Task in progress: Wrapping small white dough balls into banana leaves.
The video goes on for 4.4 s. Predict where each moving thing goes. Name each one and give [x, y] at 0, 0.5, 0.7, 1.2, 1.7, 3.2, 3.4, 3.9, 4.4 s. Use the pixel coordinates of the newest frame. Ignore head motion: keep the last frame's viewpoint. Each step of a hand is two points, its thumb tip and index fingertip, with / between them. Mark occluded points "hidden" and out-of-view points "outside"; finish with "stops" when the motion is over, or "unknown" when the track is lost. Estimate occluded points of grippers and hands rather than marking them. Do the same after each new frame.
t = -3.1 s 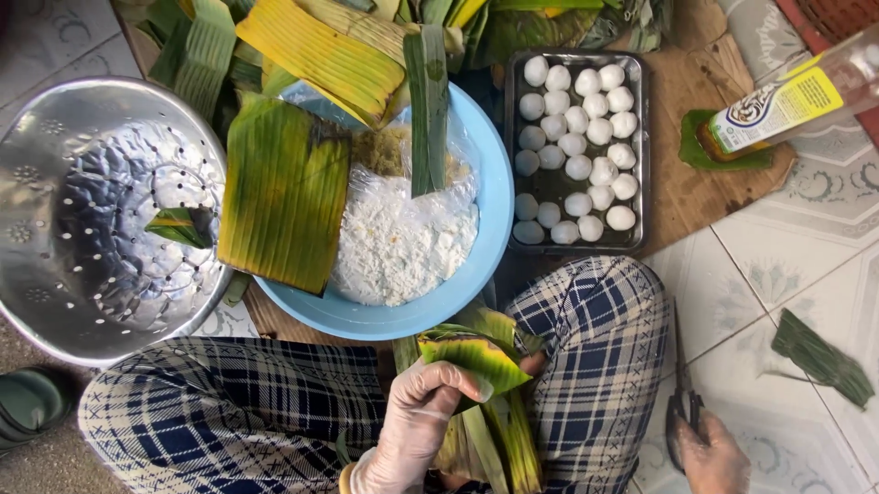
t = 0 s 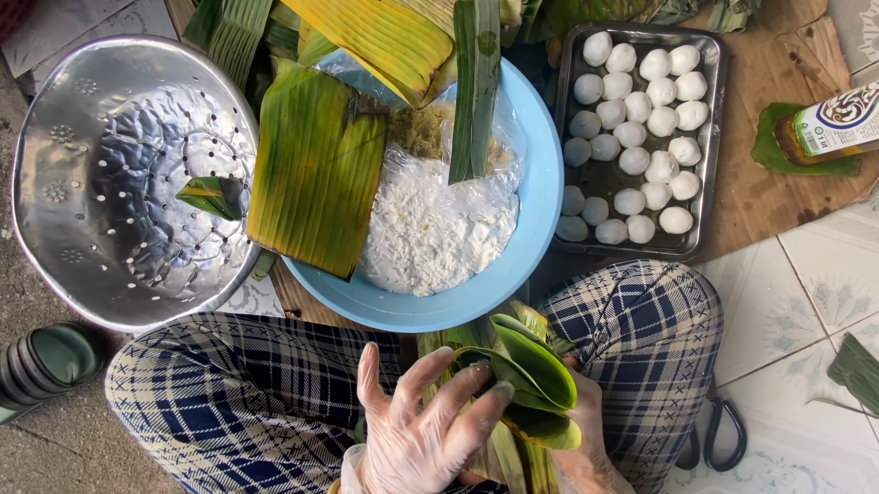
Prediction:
green banana leaf wrapper: [529, 380] [485, 376] [478, 357] [525, 383] [548, 376] [713, 286] [715, 288] [722, 285] [725, 283]
left hand: [494, 418]/[500, 384] [464, 429]/[460, 376] [467, 409]/[452, 364] [534, 418]/[520, 418] [542, 425]/[557, 385] [591, 173]/[594, 183] [609, 169]/[604, 175] [609, 187]/[628, 184] [611, 174]/[624, 169]

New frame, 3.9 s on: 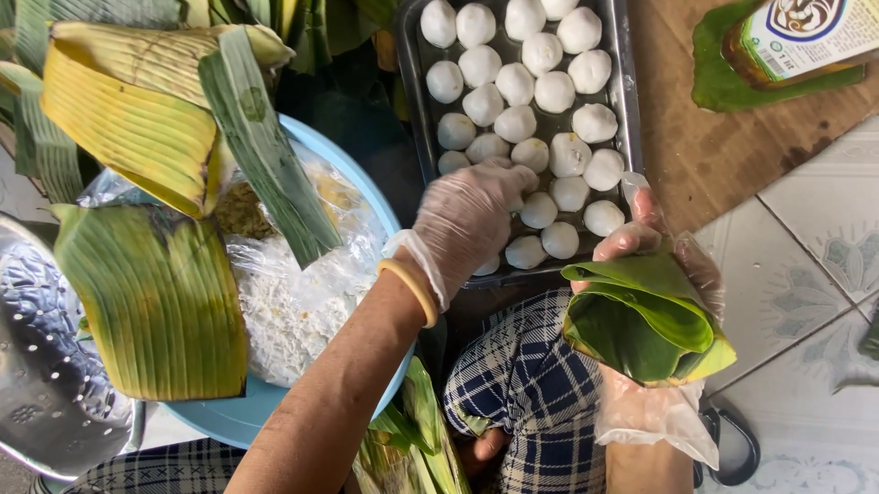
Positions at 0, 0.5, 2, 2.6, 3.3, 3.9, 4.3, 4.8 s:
green banana leaf wrapper: [646, 320] [651, 314] [598, 303] [388, 461] [371, 493] [368, 461] [370, 440] [360, 448]
white dough ball: hidden hidden hidden [388, 465] hidden hidden [373, 437] hidden
left hand: [501, 196]/[525, 183] [501, 177]/[514, 167] [611, 359]/[583, 246] [365, 480]/[362, 385] outside outside/[315, 486] outside/[362, 483] outside
right hand: [682, 249]/[645, 193] [687, 239]/[646, 189] [661, 256]/[655, 200] [406, 461]/[392, 429] [367, 454]/[373, 392] [331, 445]/[347, 378] [323, 455]/[338, 381] [376, 463]/[370, 379]

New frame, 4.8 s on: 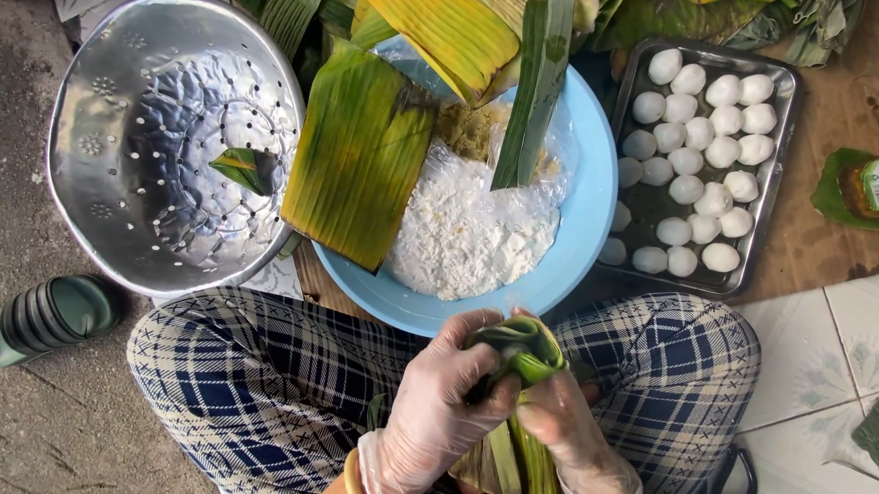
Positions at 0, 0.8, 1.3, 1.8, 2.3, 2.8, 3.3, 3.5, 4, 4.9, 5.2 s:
green banana leaf wrapper: [516, 354] [546, 353] [546, 344] [512, 345] [480, 344] [467, 346] [479, 371] [473, 382] [507, 352] [496, 358] [512, 360]
left hand: [511, 390]/[502, 380] [517, 390]/[540, 343] [483, 381]/[534, 338] [489, 361]/[498, 288] [480, 358]/[486, 313] [462, 382]/[479, 307] [474, 377]/[491, 303] [465, 376]/[492, 303] [483, 382]/[504, 316] [498, 397]/[495, 316] [523, 401]/[501, 319]
right hand: [526, 372]/[511, 311] [535, 352]/[535, 325] [542, 339]/[536, 321] [532, 356]/[513, 308] [502, 369]/[507, 348] [497, 387]/[486, 353] [492, 377]/[482, 359] [472, 434]/[476, 363] [519, 375]/[527, 341] [520, 408]/[520, 358] [512, 390]/[535, 358]

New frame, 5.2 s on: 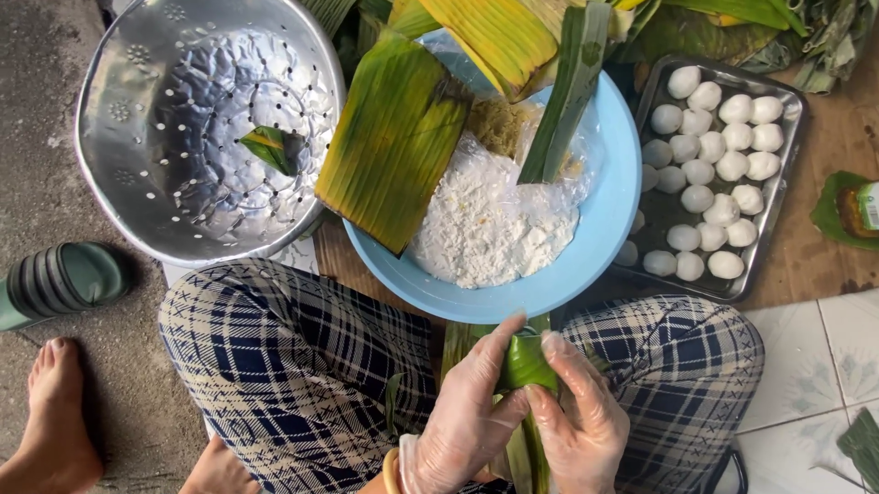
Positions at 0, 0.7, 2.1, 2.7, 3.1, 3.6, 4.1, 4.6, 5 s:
green banana leaf wrapper: [527, 361] [564, 355] [677, 428] [642, 416] [639, 418] [609, 453] [581, 420] [571, 454] [557, 455]
large dried banana leaf sheet: hidden hidden [579, 463] [633, 448] stops
bunch of banana leaf scraps: [522, 453] [522, 453] hidden hidden [588, 235] hidden hidden hidden hidden
left hand: [536, 401]/[522, 319] [538, 385]/[537, 306] [605, 390]/[622, 378] [590, 315]/[593, 322] [596, 259]/[582, 248] [592, 420]/[622, 413] [575, 469]/[580, 461] outside [566, 489]/[563, 481]
right hand: [522, 391]/[549, 361] [556, 382]/[578, 343] [696, 448]/[699, 407] [661, 449]/[671, 408] [657, 445]/[668, 409] [628, 451]/[614, 392] [604, 435]/[601, 403] [576, 448]/[563, 424] [570, 449]/[564, 427]

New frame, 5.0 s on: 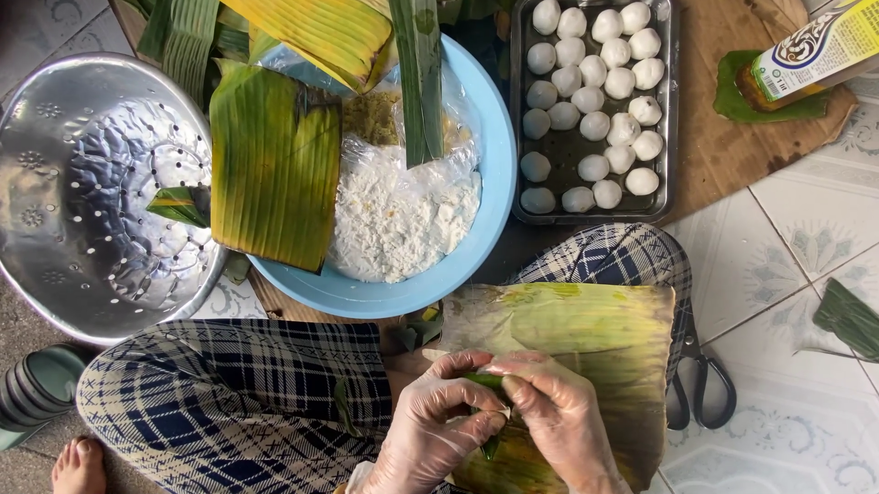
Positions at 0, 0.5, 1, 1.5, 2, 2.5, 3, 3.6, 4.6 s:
green banana leaf wrapper: [489, 398] [503, 391] [471, 350] [483, 386] [491, 381] [482, 360] [466, 338] [459, 384] [456, 394]
left hand: [501, 426]/[495, 419] [513, 417]/[505, 412] [496, 392]/[488, 383] [486, 405]/[475, 398] [489, 395]/[478, 390] [496, 385]/[485, 383] [496, 366]/[487, 361] [465, 407]/[473, 361] [441, 417]/[455, 369]
right hand: [504, 388]/[492, 370] [525, 385]/[530, 374] [492, 391]/[501, 363] [515, 391]/[514, 371] [536, 380]/[543, 369] [507, 380]/[515, 361] [494, 369]/[498, 351] [493, 391]/[493, 372] [491, 398]/[494, 379]

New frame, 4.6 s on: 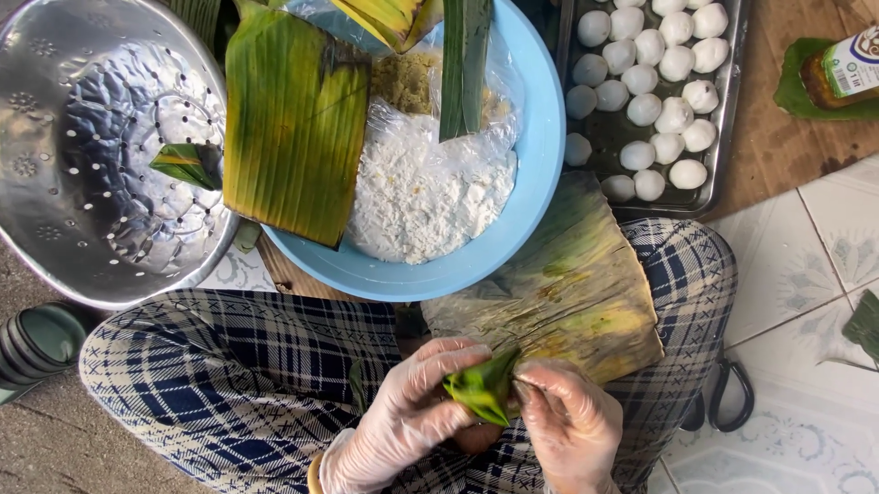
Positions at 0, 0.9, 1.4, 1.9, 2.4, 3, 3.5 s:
green banana leaf wrapper: [483, 387] [489, 371] [490, 382] [473, 414] [484, 394] [527, 366] [497, 405]
thin torn leaf strip: hidden hidden [506, 363] [475, 350] [489, 331] [372, 293] hidden
left hand: [471, 415]/[486, 363] [475, 378]/[478, 350] [474, 372]/[472, 355] [464, 363]/[458, 356] [471, 376]/[467, 369] [330, 300]/[344, 303] [469, 382]/[501, 358]
right hand: [517, 392]/[523, 373] [497, 410]/[520, 374] [493, 421]/[501, 342] [470, 441]/[465, 388] [495, 400]/[499, 373] [535, 370]/[530, 345] [525, 391]/[503, 356]

